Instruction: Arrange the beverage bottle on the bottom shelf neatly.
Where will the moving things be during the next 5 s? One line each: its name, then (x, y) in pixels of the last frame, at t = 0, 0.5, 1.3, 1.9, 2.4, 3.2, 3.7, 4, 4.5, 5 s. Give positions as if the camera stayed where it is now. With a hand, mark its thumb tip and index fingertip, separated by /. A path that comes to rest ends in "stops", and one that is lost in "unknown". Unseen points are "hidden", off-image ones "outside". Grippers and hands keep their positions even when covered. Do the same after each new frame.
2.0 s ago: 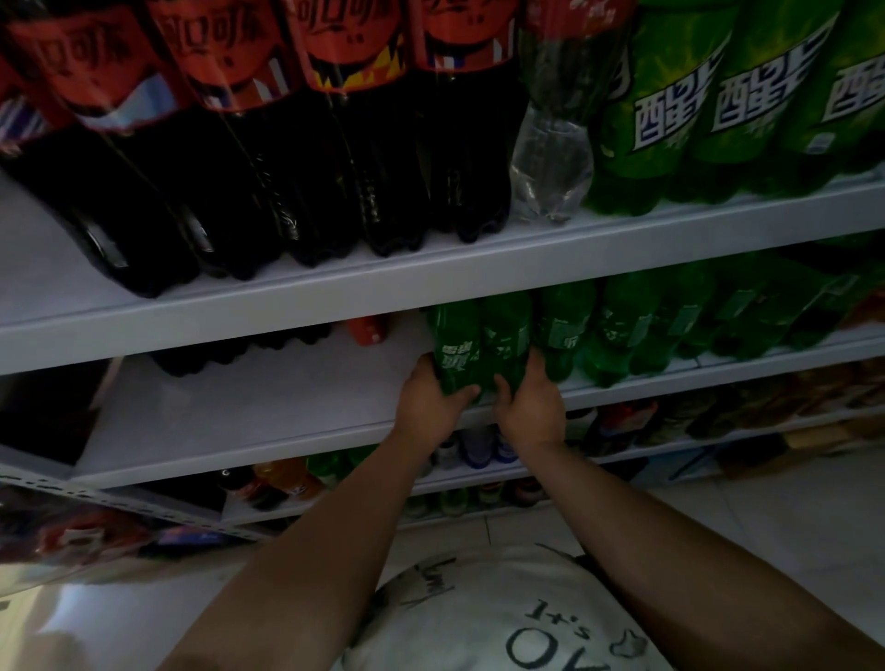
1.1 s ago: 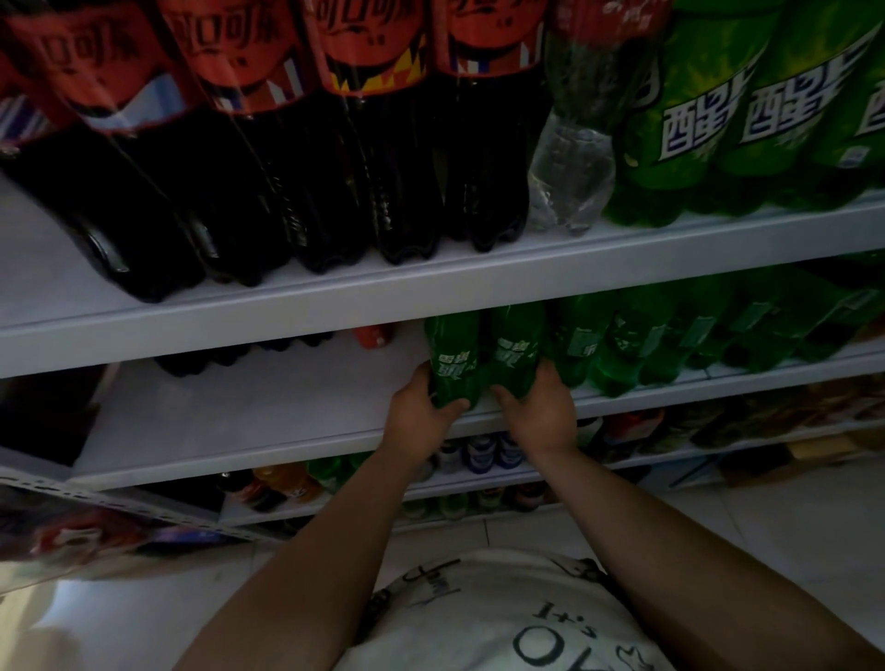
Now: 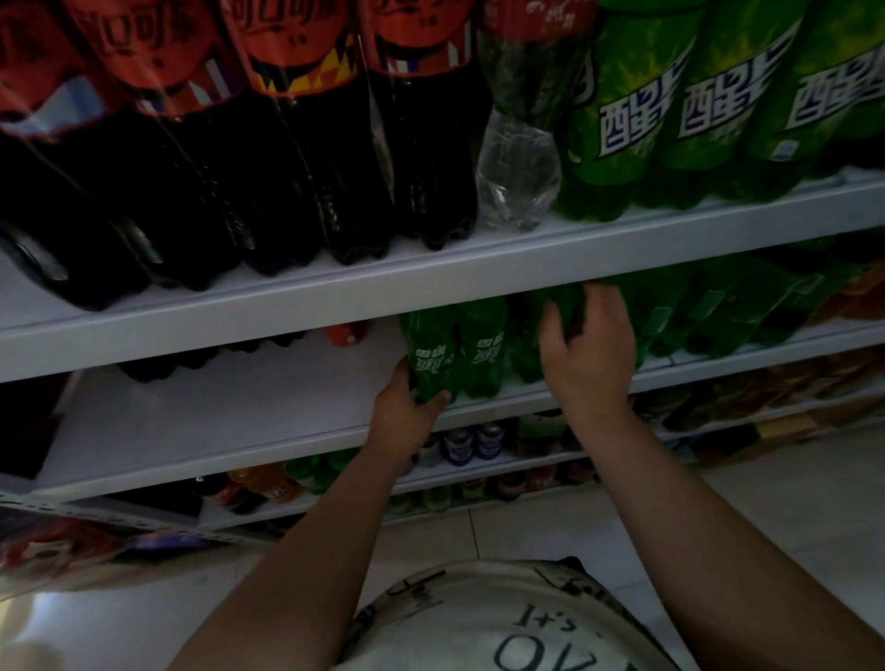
small green Sprite bottle: (531, 333) (530, 337) (532, 338) (537, 338) (537, 339) (540, 337) (558, 332) (556, 331) (551, 331) (541, 334)
small green Sprite bottle: (587, 354) (587, 354) (587, 354) (587, 354) (587, 354) (587, 354) (666, 321) (653, 321) (624, 322) (606, 322)
left hand: (450, 390)/(417, 352) (445, 386)/(412, 354) (420, 394)/(393, 362) (438, 396)/(417, 364) (440, 388)/(415, 360) (442, 388)/(417, 358) (516, 397)/(508, 381) (560, 377)/(512, 341) (554, 364)/(510, 348) (554, 365)/(502, 351)
right hand: (550, 305)/(575, 279) (533, 288)/(537, 270) (510, 280)/(533, 264) (532, 280)/(543, 260) (526, 290)/(538, 270) (541, 303)/(543, 275) (609, 282)/(622, 281) (595, 270)/(608, 258) (592, 276)/(611, 251) (594, 283)/(618, 268)

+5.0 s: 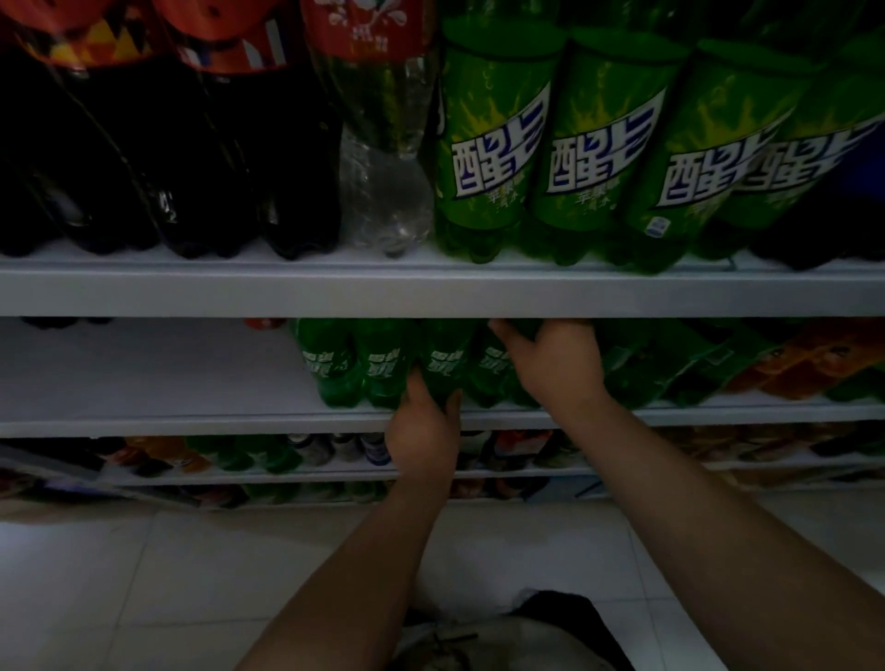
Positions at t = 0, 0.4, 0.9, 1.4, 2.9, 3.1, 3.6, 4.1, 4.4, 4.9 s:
small green Sprite bottle: (489, 362) (529, 365) (532, 367) (524, 362) (505, 357) stops
small green Sprite bottle: (564, 349) (564, 349) (564, 349) (566, 372) (571, 357) (573, 359) (578, 358) (589, 367) (599, 372) (626, 374)
left hand: (457, 390)/(410, 366) (463, 408)/(431, 392) (517, 408)/(477, 384) (526, 415)/(476, 380) (569, 391)/(528, 386) (563, 390)/(526, 394) (559, 390)/(523, 395) (553, 395)/(520, 413) (568, 400)/(546, 404) (598, 422)/(567, 379)
right hand: (492, 319)/(524, 307) (549, 381)/(546, 330) (616, 376)/(612, 333) (546, 315)/(567, 313) (652, 316)/(656, 337) (628, 306)/(635, 312) (624, 311)/(636, 305) (620, 326)/(629, 293) (625, 337)/(624, 319) (636, 335)/(634, 309)

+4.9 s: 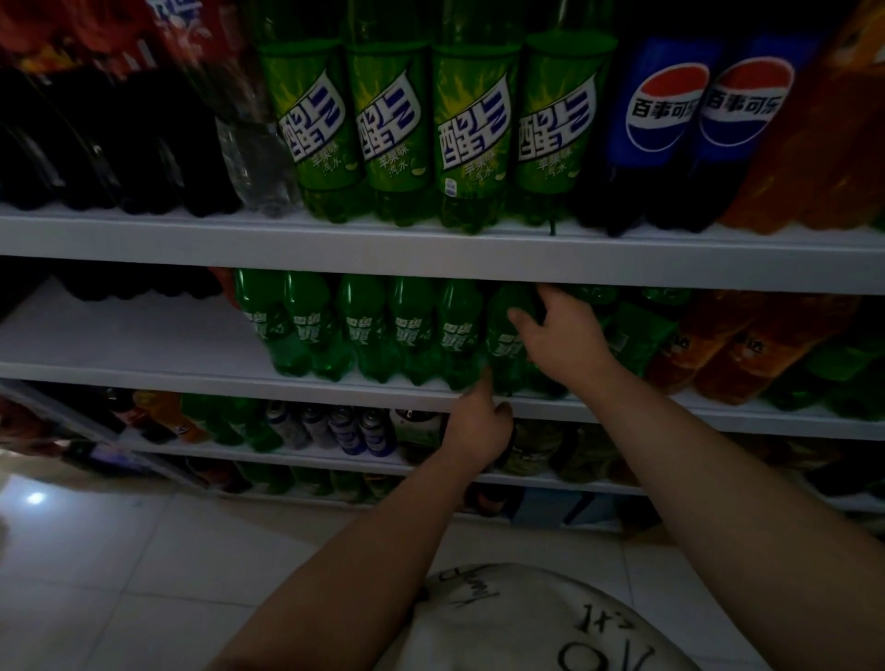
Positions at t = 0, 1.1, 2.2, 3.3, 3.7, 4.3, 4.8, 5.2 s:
green 7up bottle: (595, 304) (572, 342) (569, 344) (571, 343) (568, 342) (564, 341) (570, 343) (574, 343)
left hand: (502, 398)/(482, 360) (534, 357)/(483, 323) (522, 368)/(477, 318) (543, 284)/(502, 304) (533, 289)/(496, 292) (537, 289)/(508, 283) (527, 321)/(506, 304) (550, 393)/(540, 357)
right hand: (509, 305)/(518, 286) (563, 311)/(599, 300) (559, 317)/(592, 302) (560, 311)/(612, 288) (555, 305)/(601, 299) (546, 306)/(593, 289) (559, 308)/(592, 275) (570, 319)/(600, 272)

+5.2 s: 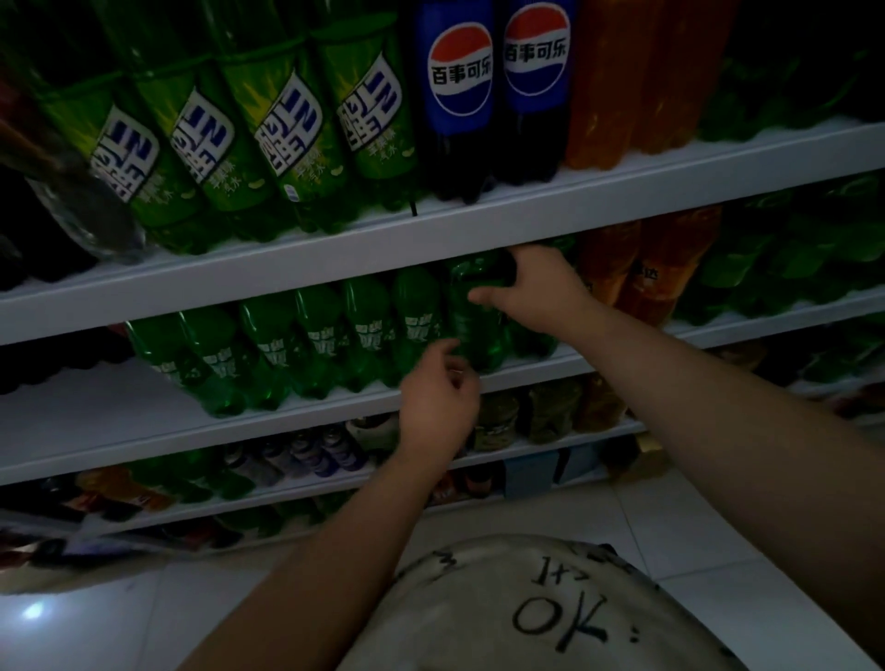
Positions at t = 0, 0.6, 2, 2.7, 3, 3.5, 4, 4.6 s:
green 7up bottle: (532, 338) (532, 338) (552, 283) (571, 251) (571, 251) (571, 251) (571, 251) (537, 295)
left hand: (466, 366)/(452, 333) (508, 378)/(456, 336) (494, 350)/(450, 339) (489, 360)/(466, 352) (493, 346)/(450, 348) (491, 357)/(464, 359) (475, 357)/(467, 371) (497, 357)/(491, 353)
right hand: (465, 291)/(486, 238) (507, 273)/(486, 238) (536, 307)/(570, 271) (488, 292)/(483, 261) (456, 253)/(469, 276) (462, 271)/(489, 265) (460, 272)/(492, 271) (512, 258)/(550, 273)

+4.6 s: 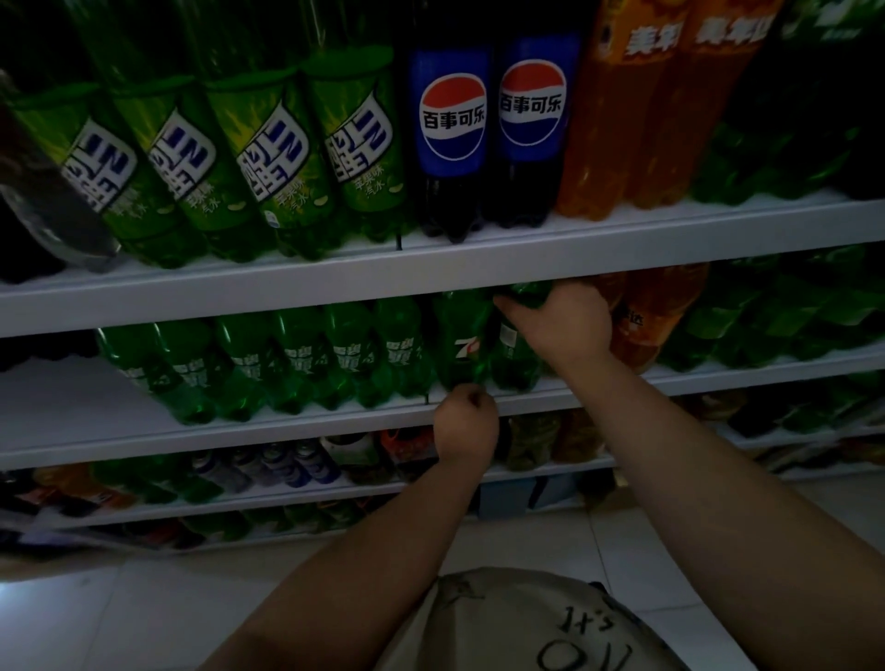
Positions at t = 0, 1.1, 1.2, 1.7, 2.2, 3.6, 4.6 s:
green 7up bottle: (516, 342) (530, 341) (529, 343) (532, 343) (533, 339) (534, 331) (528, 331)
small orange Mirinda bottle: (608, 292) (608, 292) (608, 292) (608, 292) (608, 292) (608, 292) (611, 328)
left hand: (476, 390)/(472, 383) (547, 405)/(522, 346) (552, 412)/(530, 352) (545, 400)/(515, 345) (545, 386)/(513, 330) (573, 388)/(555, 345) (576, 398)/(553, 341)
right hand: (498, 295)/(534, 313) (528, 312)/(531, 303) (519, 313)/(529, 296) (519, 308)/(543, 287) (518, 307)/(538, 280) (628, 367)/(633, 338) (587, 287)/(607, 280)

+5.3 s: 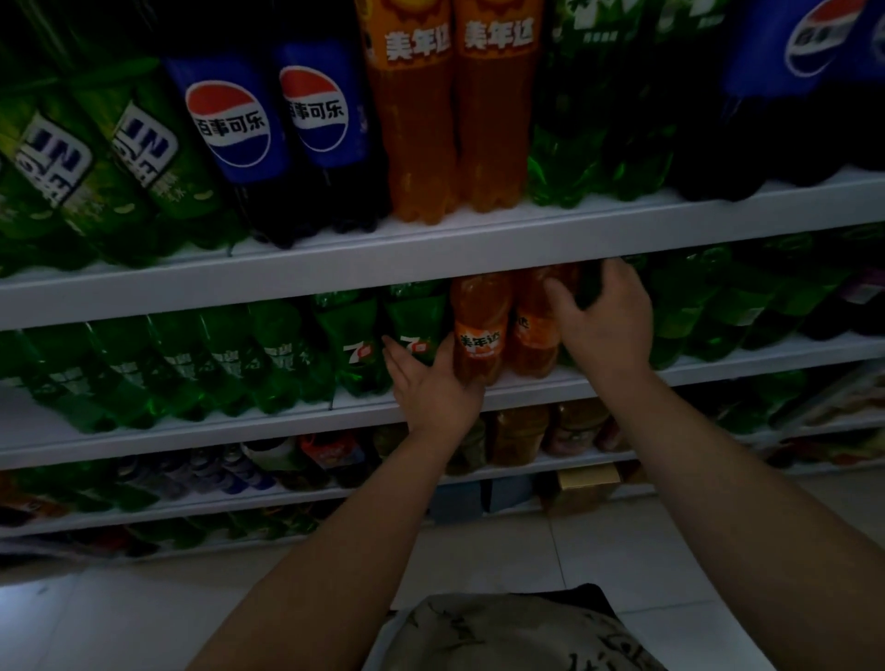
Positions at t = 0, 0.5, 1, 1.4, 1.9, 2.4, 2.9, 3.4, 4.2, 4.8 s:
small green Mirinda bottle: (602, 279) (602, 279) (602, 279) (602, 279) (653, 297) (682, 293) (683, 300) (668, 297) (668, 299) (677, 299)
small green Mirinda bottle: (680, 306) (680, 306) (680, 306) (680, 306) (671, 307) (657, 305) (668, 300) stops
left hand: (484, 372)/(448, 326) (493, 352)/(448, 322) (476, 362)/(450, 328) (522, 379)/(519, 368) (628, 352)/(600, 309) (627, 340)/(587, 304) (620, 339)/(595, 316) (633, 333)/(587, 311) (626, 340)/(585, 317) (646, 340)/(599, 306)
right hand: (549, 278)/(582, 258) (542, 280)/(552, 254) (535, 282)/(545, 265) (661, 331)/(659, 323) (658, 341)/(685, 306) (656, 332)/(691, 309) (661, 328)/(703, 294) (661, 331)/(695, 296) (670, 333)/(700, 296) (674, 327)/(705, 281)

